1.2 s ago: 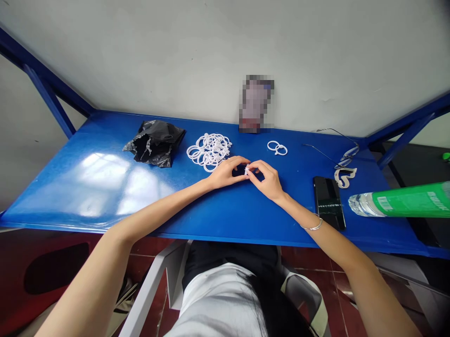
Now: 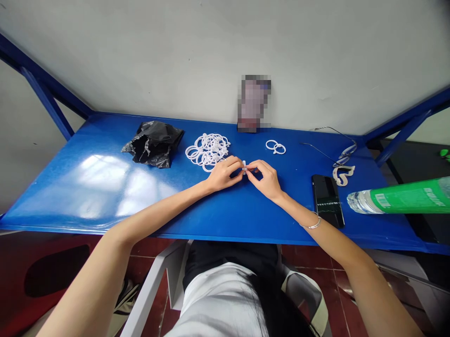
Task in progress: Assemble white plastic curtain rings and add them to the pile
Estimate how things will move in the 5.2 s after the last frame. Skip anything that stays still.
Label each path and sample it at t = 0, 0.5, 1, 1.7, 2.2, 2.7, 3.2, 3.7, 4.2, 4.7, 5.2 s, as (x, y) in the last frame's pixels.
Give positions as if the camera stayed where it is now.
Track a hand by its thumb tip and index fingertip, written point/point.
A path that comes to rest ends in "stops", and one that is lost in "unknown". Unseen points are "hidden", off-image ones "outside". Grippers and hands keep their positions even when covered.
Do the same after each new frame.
left hand: (243, 171)/(243, 172) (242, 172)/(243, 172) (244, 171)/(245, 171) (244, 172)/(243, 174) (244, 172)/(245, 171) (250, 179)/(250, 165) (251, 181)/(248, 170) (251, 181)/(247, 172) (251, 181)/(247, 171) (250, 179)/(248, 167) (250, 180)/(249, 168)

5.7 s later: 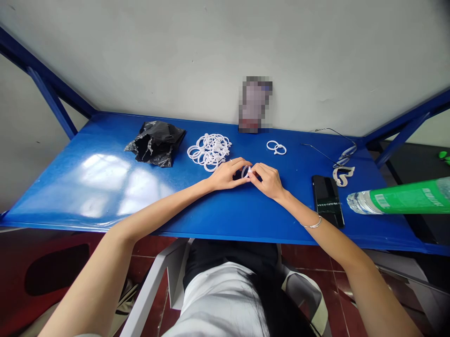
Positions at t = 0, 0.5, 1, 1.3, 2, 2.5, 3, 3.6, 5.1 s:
left hand: (251, 181)/(251, 167) (248, 172)/(249, 171) (245, 166)/(242, 171) (246, 165)/(242, 173) (248, 165)/(244, 174) (248, 166)/(243, 175) (248, 167)/(242, 177) (249, 167)/(244, 176) (252, 175)/(248, 158)
right hand: (249, 172)/(251, 178) (250, 169)/(256, 178) (249, 168)/(247, 171) (250, 167)/(248, 173) (255, 161)/(255, 169) (254, 162)/(250, 169) (251, 164)/(245, 161) (252, 165)/(249, 165) (254, 164)/(252, 160)

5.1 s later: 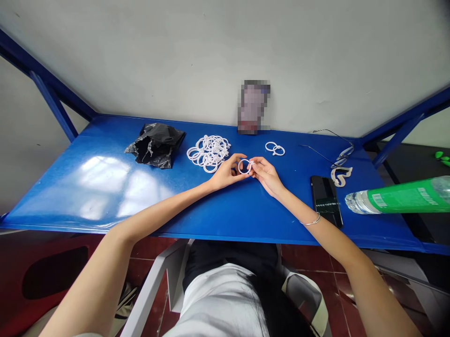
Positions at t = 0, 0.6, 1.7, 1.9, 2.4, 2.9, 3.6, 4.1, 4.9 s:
right hand: (252, 165)/(251, 161) (253, 164)/(252, 163) (252, 166)/(252, 165) (252, 165)/(253, 166) (252, 166)/(253, 167) (252, 166)/(252, 165) (253, 166)/(253, 168) stops

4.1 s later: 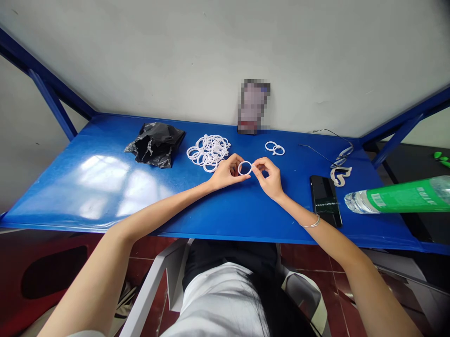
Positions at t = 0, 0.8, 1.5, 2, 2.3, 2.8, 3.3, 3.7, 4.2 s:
left hand: (252, 178)/(244, 166) (252, 179)/(245, 164) (251, 175)/(247, 160) (251, 175)/(252, 159) (251, 177)/(252, 160) (252, 178)/(252, 162) (252, 179)/(252, 162) (251, 178)/(252, 162) (247, 166)/(243, 171)

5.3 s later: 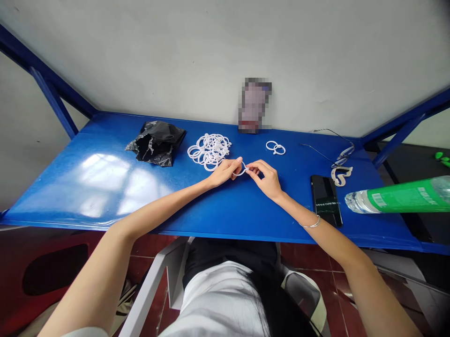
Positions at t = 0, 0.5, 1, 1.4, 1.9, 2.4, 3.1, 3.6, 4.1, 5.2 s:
left hand: (242, 157)/(235, 175) (252, 177)/(245, 168) (251, 176)/(244, 171) (251, 177)/(245, 172) (250, 178)/(245, 172) (250, 178)/(244, 173) (250, 177)/(245, 171) (251, 176)/(246, 161) stops
right hand: (247, 171)/(245, 170) (249, 170)/(247, 170) (248, 171)/(247, 171) (249, 170)/(250, 174) (249, 171)/(251, 176) (249, 171)/(252, 177) (249, 171)/(249, 173) (250, 169)/(248, 169) (252, 167)/(251, 165) (253, 167)/(252, 165)

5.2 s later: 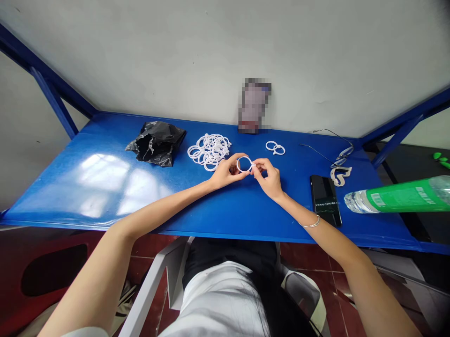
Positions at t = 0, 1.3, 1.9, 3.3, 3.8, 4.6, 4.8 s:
left hand: (251, 174)/(248, 159) (250, 174)/(248, 160) (250, 174)/(248, 159) (250, 174)/(249, 159) (250, 175)/(248, 160) (245, 162)/(240, 178) (245, 161)/(238, 178)
right hand: (253, 167)/(252, 165) (254, 168)/(252, 166) (253, 167)/(250, 163) (253, 168)/(250, 169) (253, 168)/(250, 168) (247, 172)/(247, 171) (247, 172)/(246, 172)

